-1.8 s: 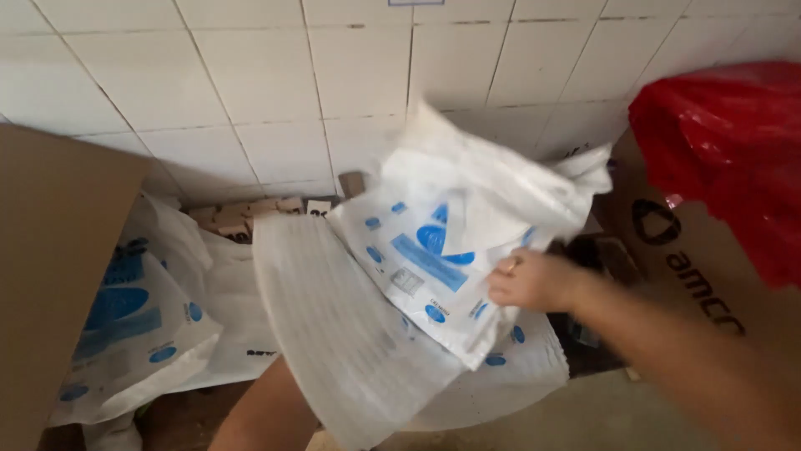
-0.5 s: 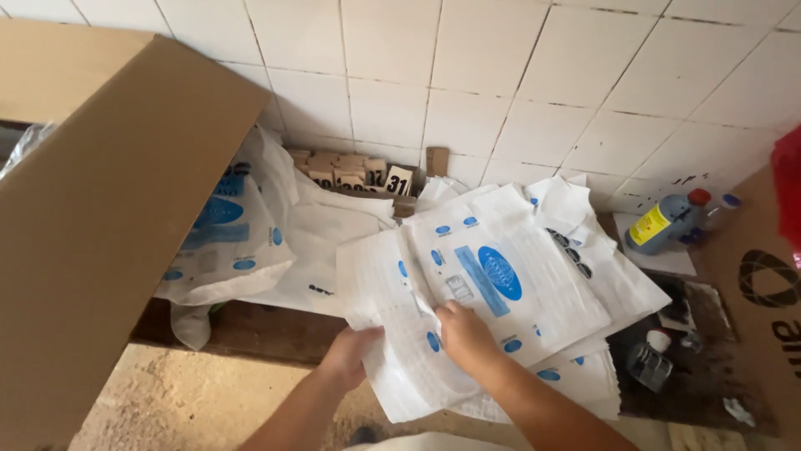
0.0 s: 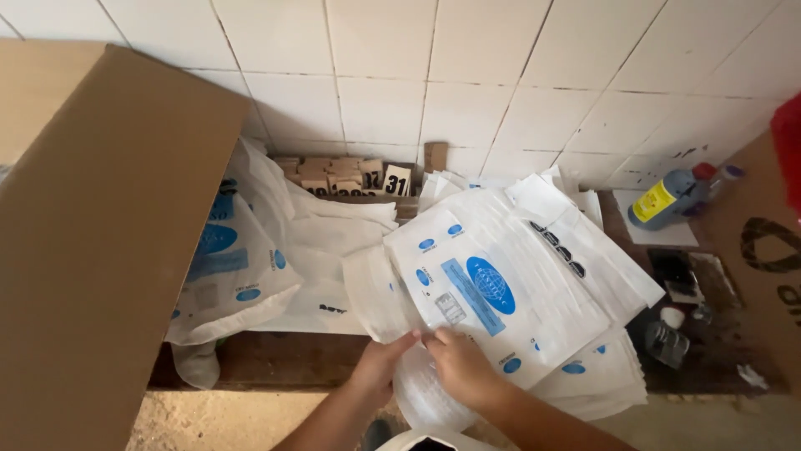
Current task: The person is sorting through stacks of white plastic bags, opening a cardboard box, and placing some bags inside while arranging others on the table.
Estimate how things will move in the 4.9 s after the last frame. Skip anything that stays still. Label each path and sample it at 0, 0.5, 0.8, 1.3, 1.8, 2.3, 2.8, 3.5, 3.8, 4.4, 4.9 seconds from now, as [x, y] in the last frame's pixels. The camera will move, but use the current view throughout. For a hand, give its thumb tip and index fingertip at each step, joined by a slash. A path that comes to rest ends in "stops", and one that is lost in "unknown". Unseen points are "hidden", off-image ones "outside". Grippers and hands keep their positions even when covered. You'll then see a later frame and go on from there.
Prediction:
large bunch of white printed plastic bags: [482, 294] [477, 296] [469, 299] stops
left hand: [420, 330]/[419, 318] [407, 339]/[405, 322] [407, 343]/[407, 328] [406, 336]/[407, 318] [417, 345]/[410, 330] [412, 344]/[413, 322] [410, 345]/[414, 321] [408, 349]/[412, 327] [408, 328]/[417, 325] [406, 334]/[403, 325] [404, 332]/[408, 320]
right hand: [428, 353]/[420, 334] [445, 332]/[454, 310] [467, 309]/[468, 312] [455, 320]/[462, 312] [473, 306]/[474, 293] [453, 327]/[452, 333] [470, 316]/[465, 305] [434, 333]/[436, 337] [405, 358]/[402, 350] [463, 309]/[465, 302] [422, 352]/[435, 311]

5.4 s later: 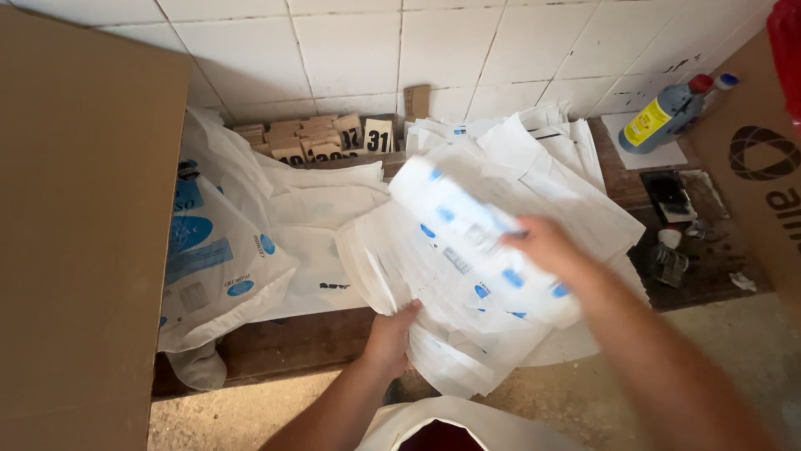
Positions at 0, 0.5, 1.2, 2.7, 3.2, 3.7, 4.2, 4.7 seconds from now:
right hand: [505, 240]/[505, 234] [447, 302]/[451, 275] [429, 329]/[423, 317] [475, 234]/[467, 223] [475, 237]/[506, 189] [487, 238]/[504, 221] [459, 262]/[477, 214] [481, 252]/[499, 200]

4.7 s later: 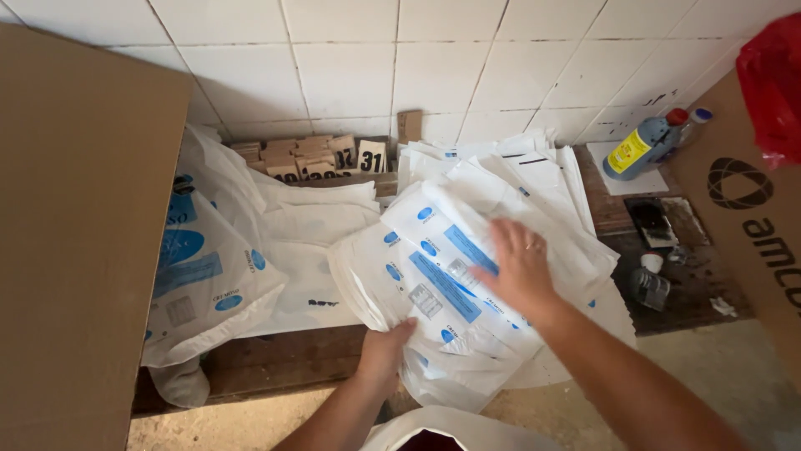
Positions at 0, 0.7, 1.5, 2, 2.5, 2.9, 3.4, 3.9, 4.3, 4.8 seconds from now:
right hand: [469, 274]/[487, 223] [519, 230]/[523, 226] [476, 280]/[474, 256] [536, 230]/[531, 218] [499, 246]/[513, 222] [536, 222]/[538, 210] [548, 207]/[544, 207] [530, 224]/[533, 219] [534, 227]/[533, 221] [529, 241]/[515, 221]

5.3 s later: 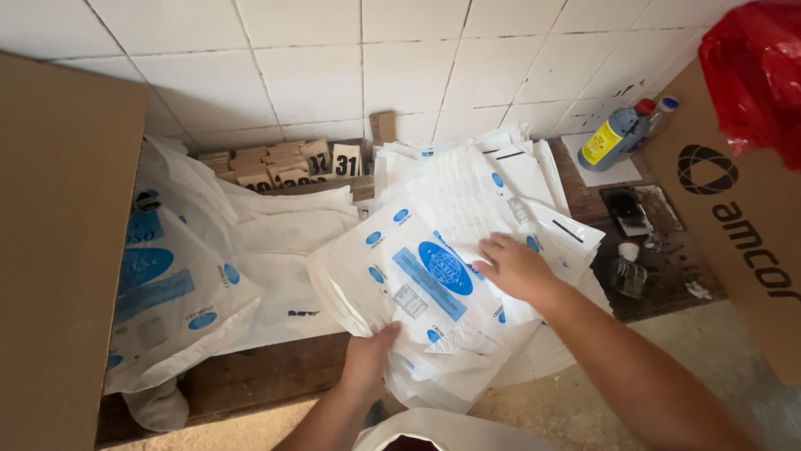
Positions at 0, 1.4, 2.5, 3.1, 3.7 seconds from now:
large bunch of white printed plastic bags: [447, 269] [452, 260] [453, 269] [453, 268] [510, 209]
left hand: [397, 324]/[387, 313] [376, 314]/[395, 306] [382, 306]/[390, 312] [391, 309]/[378, 299] [527, 174]/[473, 150]
right hand: [475, 263]/[480, 244] [418, 344]/[412, 327] [392, 327]/[381, 317] [532, 307]/[528, 310] [577, 259]/[569, 247]

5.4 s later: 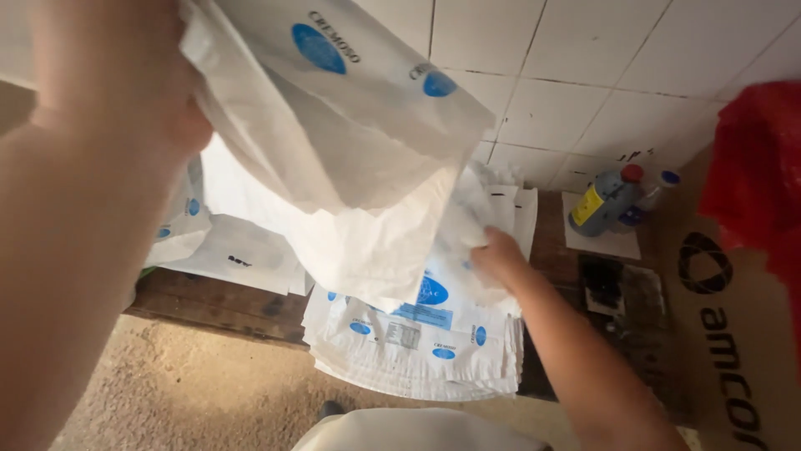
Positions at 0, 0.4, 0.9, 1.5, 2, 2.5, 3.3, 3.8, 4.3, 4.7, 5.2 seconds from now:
large bunch of white printed plastic bags: [344, 144] [471, 93] [440, 250] [433, 264] hidden hidden hidden hidden hidden hidden hidden
small bunch of white printed plastic bags: [469, 232] [614, 222] [671, 244] [512, 169] [414, 259] [414, 243] [433, 253] [430, 255] [424, 252] stops
left hand: [171, 66]/[166, 79] outside [406, 284]/[393, 294] [407, 312]/[399, 317] [386, 335]/[407, 336] [410, 237]/[390, 262] [404, 295]/[384, 295] [393, 301]/[383, 291] [394, 297]/[387, 292] [400, 279]/[396, 278] [396, 242]/[373, 242]
right hand: [475, 253]/[474, 237] [647, 220]/[668, 197] [722, 235]/[766, 203] [550, 196]/[536, 139] [466, 284]/[456, 271] [468, 284]/[462, 261] [478, 240]/[496, 202] [461, 268]/[466, 268] [418, 345]/[411, 330] [548, 332]/[492, 351] [526, 260]/[530, 270]

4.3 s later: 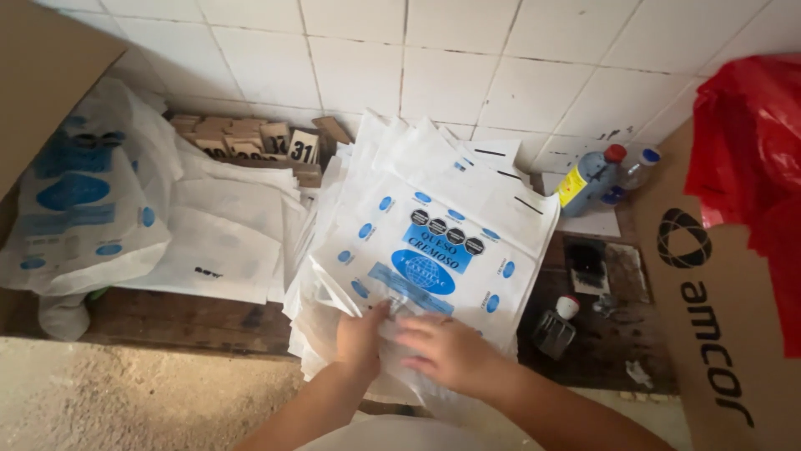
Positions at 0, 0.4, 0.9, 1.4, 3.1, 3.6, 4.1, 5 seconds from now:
small bunch of white printed plastic bags: [425, 269] [428, 277] [418, 270] [427, 238] [391, 267] [355, 308] stops
single white printed plastic bag: hidden hidden hidden hidden [657, 221] [493, 220] [466, 157] [404, 283]
left hand: [385, 303]/[375, 296] [391, 285]/[385, 282] [387, 250]/[359, 249] [399, 239]/[370, 222] [371, 305]/[358, 286] [378, 340]/[395, 333] [402, 178]/[391, 151] [382, 301]/[380, 255]
right hand: [414, 352]/[406, 336] [543, 323]/[488, 346] [515, 249]/[519, 259] [577, 155]/[576, 155] [748, 221]/[764, 228] [595, 156]/[581, 165] [609, 184]/[591, 177] [443, 338]/[431, 295]

